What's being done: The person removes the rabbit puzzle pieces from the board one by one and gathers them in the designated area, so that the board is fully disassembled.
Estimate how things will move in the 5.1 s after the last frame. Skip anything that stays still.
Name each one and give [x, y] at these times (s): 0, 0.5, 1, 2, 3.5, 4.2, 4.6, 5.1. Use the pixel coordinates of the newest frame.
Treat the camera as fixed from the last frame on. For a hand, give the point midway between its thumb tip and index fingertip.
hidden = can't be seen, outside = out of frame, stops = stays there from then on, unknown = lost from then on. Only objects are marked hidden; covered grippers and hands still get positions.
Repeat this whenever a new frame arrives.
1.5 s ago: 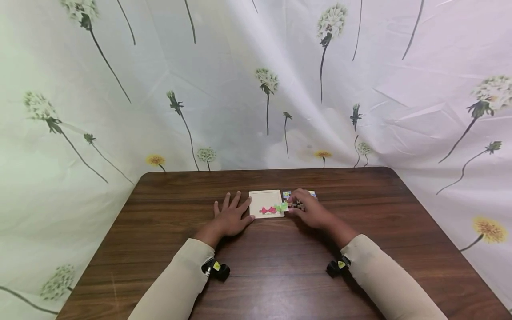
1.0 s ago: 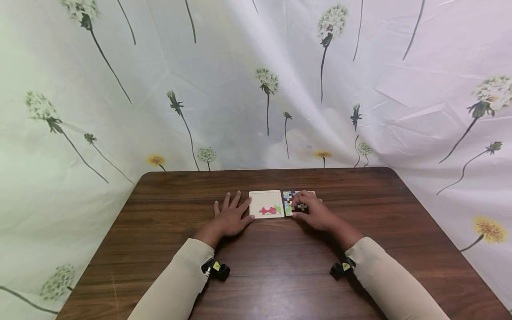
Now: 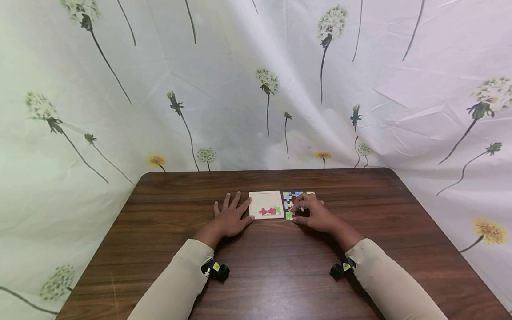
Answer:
right hand: [282, 217] [280, 215] [272, 213] [259, 210] [259, 211] [258, 212] [259, 210] [260, 207]

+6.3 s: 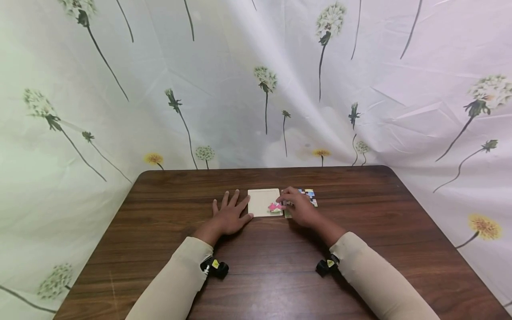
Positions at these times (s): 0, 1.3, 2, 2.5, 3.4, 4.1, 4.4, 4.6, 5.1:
pink puzzle piece: [274, 206] [298, 208] [302, 211] [302, 213] [301, 213] [299, 213] [299, 213] hidden hidden
right hand: [268, 205] [291, 206] [295, 209] [295, 211] [295, 214] [292, 209] [285, 208] [279, 207] [272, 208]

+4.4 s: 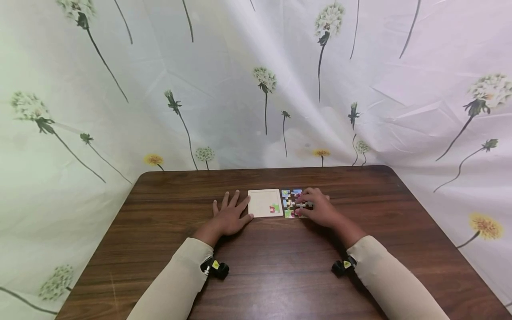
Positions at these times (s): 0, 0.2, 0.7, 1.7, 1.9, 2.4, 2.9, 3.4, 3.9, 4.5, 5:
green and pink puzzle piece: [274, 209] [274, 209] [274, 209] [275, 209] [275, 209] [274, 209] [274, 208] [273, 209] [274, 208] [282, 206] [295, 206]
right hand: [285, 209] [279, 208] [272, 208] [264, 210] [264, 210] [265, 210] [265, 209] [265, 209] [265, 208] [274, 206] [287, 205]

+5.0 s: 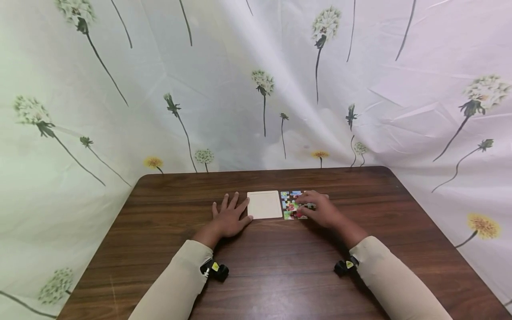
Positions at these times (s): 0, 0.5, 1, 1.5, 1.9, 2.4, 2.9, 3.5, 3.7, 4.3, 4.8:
green and pink puzzle piece: [294, 207] [304, 207] [312, 210] [314, 213] stops
right hand: [286, 207] [295, 208] [304, 210] [308, 212] stops

